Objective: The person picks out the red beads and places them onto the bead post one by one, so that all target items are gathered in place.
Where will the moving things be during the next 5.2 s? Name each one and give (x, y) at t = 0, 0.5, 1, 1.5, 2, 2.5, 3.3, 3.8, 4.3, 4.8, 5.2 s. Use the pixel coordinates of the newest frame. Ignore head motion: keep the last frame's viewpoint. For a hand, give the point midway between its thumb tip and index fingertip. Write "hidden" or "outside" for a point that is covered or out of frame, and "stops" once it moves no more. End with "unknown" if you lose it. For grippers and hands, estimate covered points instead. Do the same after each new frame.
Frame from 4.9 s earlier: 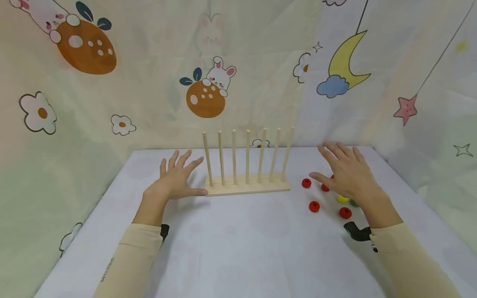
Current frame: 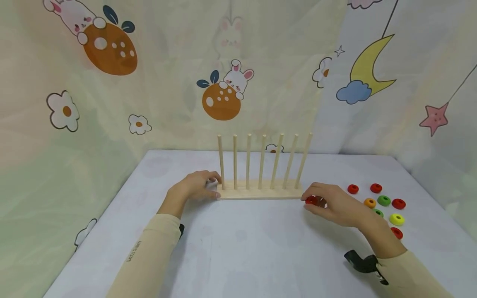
red bead: (312, 201) (294, 193) (278, 180) (258, 165) (241, 156) (224, 140) (221, 135) (223, 187) stops
right hand: (307, 207) (292, 197) (276, 185) (256, 170) (238, 160) (221, 143) (217, 136) (217, 137) (224, 154) (248, 169) (261, 171)

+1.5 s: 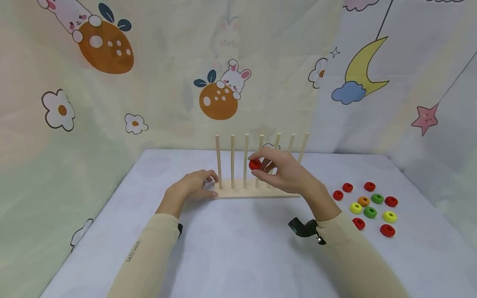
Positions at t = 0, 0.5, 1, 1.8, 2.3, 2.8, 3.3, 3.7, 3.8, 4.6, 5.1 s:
red bead: (255, 165) (238, 156) (221, 140) (218, 135) (221, 186) stops
right hand: (254, 170) (235, 159) (219, 143) (215, 136) (215, 137) (222, 153) (246, 168) (258, 170) (261, 170) (282, 170) (297, 172)

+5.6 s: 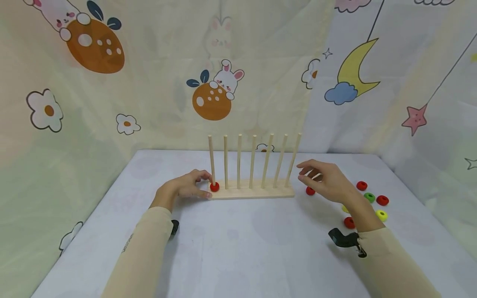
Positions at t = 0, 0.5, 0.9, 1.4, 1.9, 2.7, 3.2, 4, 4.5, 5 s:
red bead: (350, 223) (350, 223) (350, 223) (350, 223) (350, 223) (350, 223) (349, 221) (336, 210) (328, 204) (319, 192)
right hand: (301, 175) (312, 182) (323, 192) (335, 200) (343, 205) (347, 220) (349, 226) (333, 214) (328, 208) (320, 196)

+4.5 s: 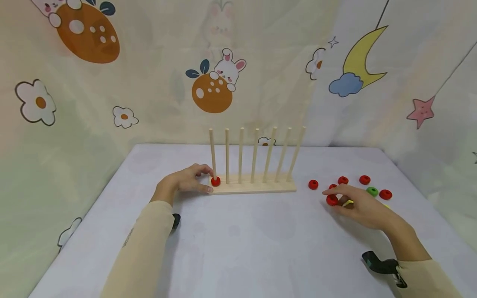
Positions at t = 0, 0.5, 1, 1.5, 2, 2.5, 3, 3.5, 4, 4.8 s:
red bead: (332, 199) (323, 188) (312, 175) (303, 172) (287, 167) (278, 164) (264, 159) (250, 151) (233, 148) (215, 134)
right hand: (332, 204) (324, 191) (312, 180) (302, 178) (286, 172) (276, 169) (263, 165) (248, 156) (232, 152) (213, 138)

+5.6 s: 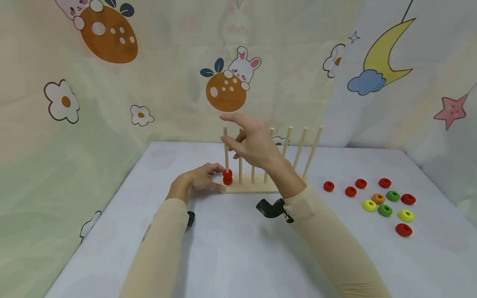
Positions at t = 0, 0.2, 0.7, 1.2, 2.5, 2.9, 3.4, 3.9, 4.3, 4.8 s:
right hand: (222, 129) (223, 132) (228, 147) (236, 166) (295, 188) (312, 190) (337, 195) (354, 198) (367, 203) (379, 210)

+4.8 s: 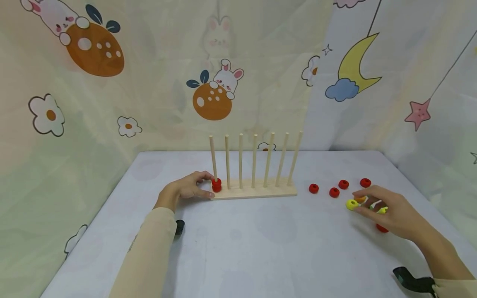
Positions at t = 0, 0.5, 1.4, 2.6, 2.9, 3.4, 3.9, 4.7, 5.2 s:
red bead: (382, 228) (382, 228) (382, 228) (379, 213) (373, 203) (353, 190) (342, 182) (317, 170) (302, 163)
right hand: (358, 207) (370, 214) (383, 225) (378, 217) (373, 208) (351, 195) (342, 188) (319, 176) (302, 169)

